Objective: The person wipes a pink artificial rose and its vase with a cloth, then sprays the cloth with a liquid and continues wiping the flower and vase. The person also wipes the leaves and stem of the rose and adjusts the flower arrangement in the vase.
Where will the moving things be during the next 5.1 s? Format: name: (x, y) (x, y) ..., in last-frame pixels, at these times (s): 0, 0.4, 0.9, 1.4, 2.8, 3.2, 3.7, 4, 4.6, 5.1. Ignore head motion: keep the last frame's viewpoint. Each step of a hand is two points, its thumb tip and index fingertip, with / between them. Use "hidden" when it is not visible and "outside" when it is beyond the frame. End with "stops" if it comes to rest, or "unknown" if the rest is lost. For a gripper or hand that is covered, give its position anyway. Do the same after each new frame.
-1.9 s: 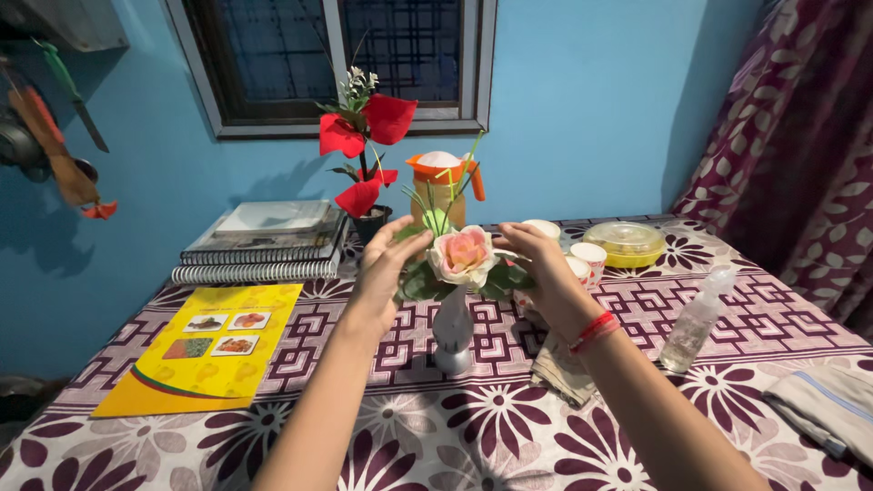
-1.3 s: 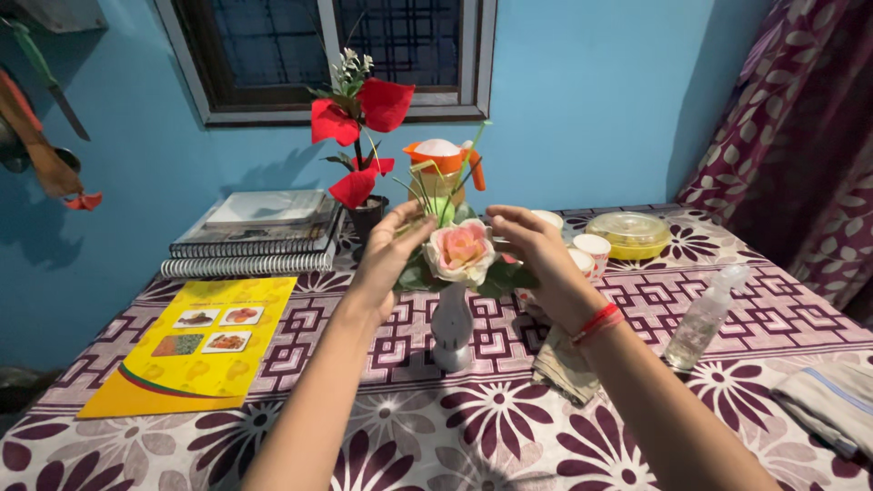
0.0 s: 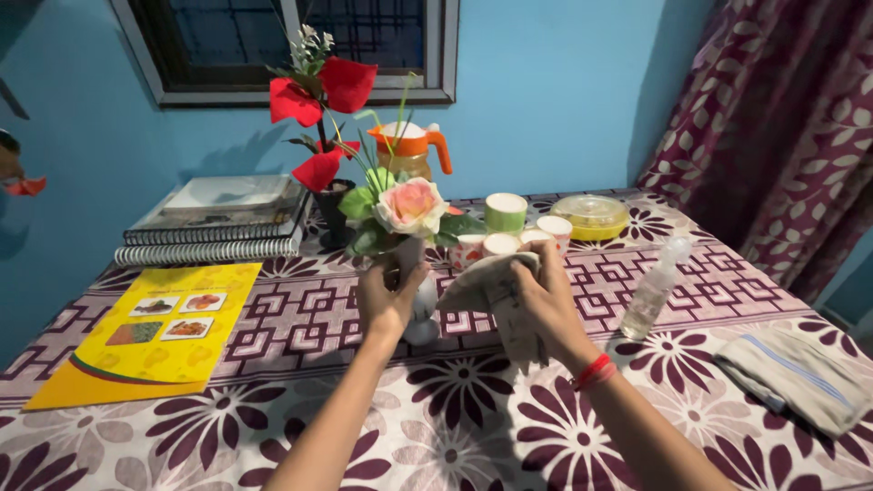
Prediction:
white vase with pink artificial rose: (415, 266) (420, 241) (415, 223) (415, 217) (420, 214) (416, 222) (430, 222) (399, 207) (427, 225) (408, 218)
beige wiping cloth: (502, 297) (455, 262) (444, 245) (443, 231) (450, 261) (450, 296) (456, 284) (459, 271) (457, 264) (442, 307)
left hand: (428, 266)/(411, 259) (429, 245)/(425, 238) (424, 233)/(429, 226) (426, 224)/(428, 229) (448, 237)/(442, 227) (434, 240)/(441, 247) (462, 240)/(453, 246) (416, 219)/(425, 236) (435, 229)/(445, 224) (411, 219)/(425, 232)
right hand: (516, 266)/(521, 254) (441, 281)/(474, 242) (433, 274)/(445, 230) (423, 278)/(432, 233) (424, 284)/(454, 229) (421, 320)/(416, 290) (420, 291)/(446, 253) (449, 281)/(462, 252) (453, 263)/(445, 240) (415, 306)/(425, 265)

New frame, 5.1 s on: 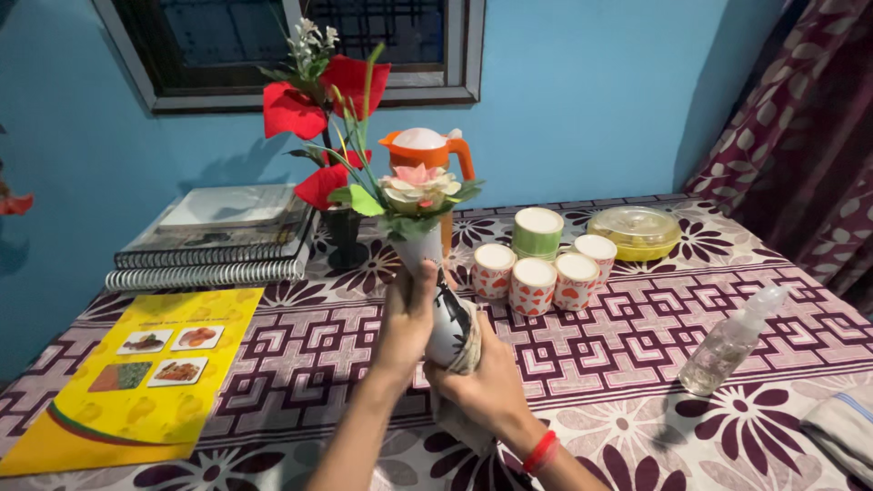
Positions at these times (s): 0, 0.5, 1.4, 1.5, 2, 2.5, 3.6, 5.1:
white vase with pink artificial rose: (426, 266) (423, 286) (440, 285) (440, 282) (484, 315) (437, 288) (424, 285) (399, 283)
beige wiping cloth: (467, 371) (470, 432) (526, 328) (471, 341) (490, 378) (458, 333) (456, 320) (435, 399)
left hand: (429, 265)/(446, 276) (460, 339)/(446, 310) (441, 280)/(453, 290) (441, 286)/(445, 260) (494, 324)/(495, 287) (445, 291)/(448, 272) (439, 284)/(446, 268) (386, 278)/(419, 285)
right hand: (433, 370)/(445, 316) (431, 424)/(422, 358) (509, 341)/(522, 294) (454, 400)/(485, 310) (508, 332)/(493, 304) (439, 381)/(457, 318) (432, 394)/(454, 321) (438, 319)/(410, 323)

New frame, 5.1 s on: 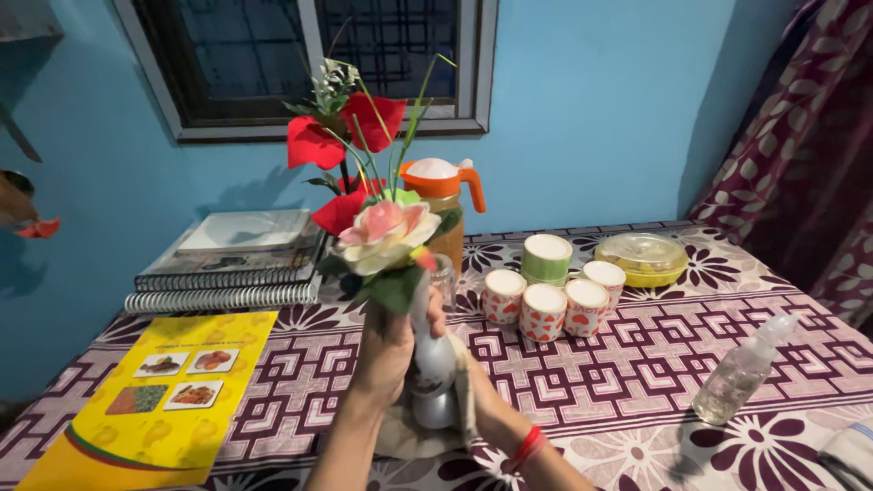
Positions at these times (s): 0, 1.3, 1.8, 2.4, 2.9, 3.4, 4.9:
white vase with pink artificial rose: (409, 300) (422, 314) (433, 295) (426, 293) (401, 286) (466, 279) (435, 312)
beige wiping cloth: (443, 416) (465, 369) (445, 402) (439, 433) (438, 346) (468, 342) (497, 348)
left hand: (400, 295)/(430, 302) (442, 300)/(426, 293) (465, 291)/(463, 304) (469, 297)/(460, 303) (424, 280)/(427, 291) (438, 280)/(491, 281) (457, 323)/(444, 292)
right hand: (447, 335)/(419, 340) (421, 390)/(435, 334) (436, 397)/(434, 336) (440, 419)/(437, 319) (426, 388)/(440, 319) (446, 371)/(463, 307) (433, 376)/(460, 318)

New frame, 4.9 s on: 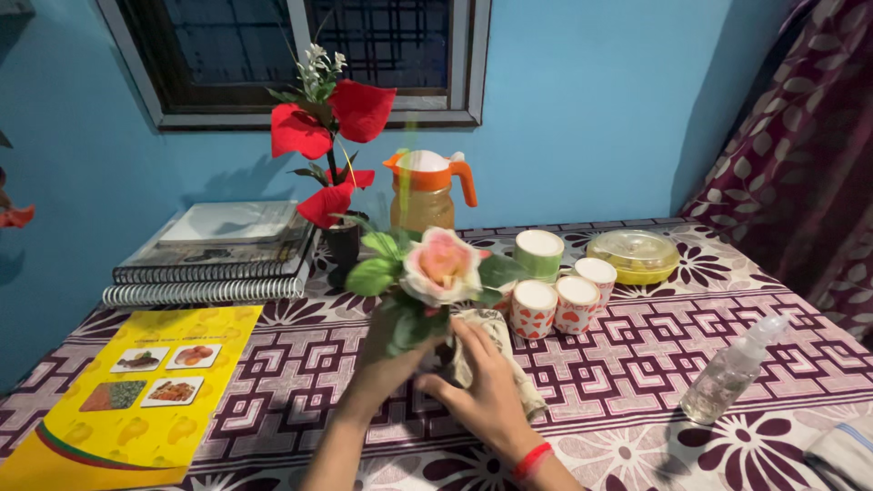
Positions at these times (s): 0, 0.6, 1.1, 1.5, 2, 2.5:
white vase with pink artificial rose: (426, 316) (363, 302) (383, 298) (397, 294) (399, 290) (596, 241)
beige wiping cloth: (488, 355) (464, 362) (465, 358) (472, 359) (490, 383) (490, 383)
left hand: (448, 328)/(436, 296) (388, 304)/(372, 284) (419, 337)/(375, 300) (425, 343)/(385, 293) (438, 354)/(395, 321) (586, 350)/(568, 307)
right hand: (422, 382)/(451, 323) (463, 372)/(469, 344) (464, 373)/(467, 344) (477, 385)/(483, 353) (550, 411)/(560, 379) (594, 357)/(614, 294)

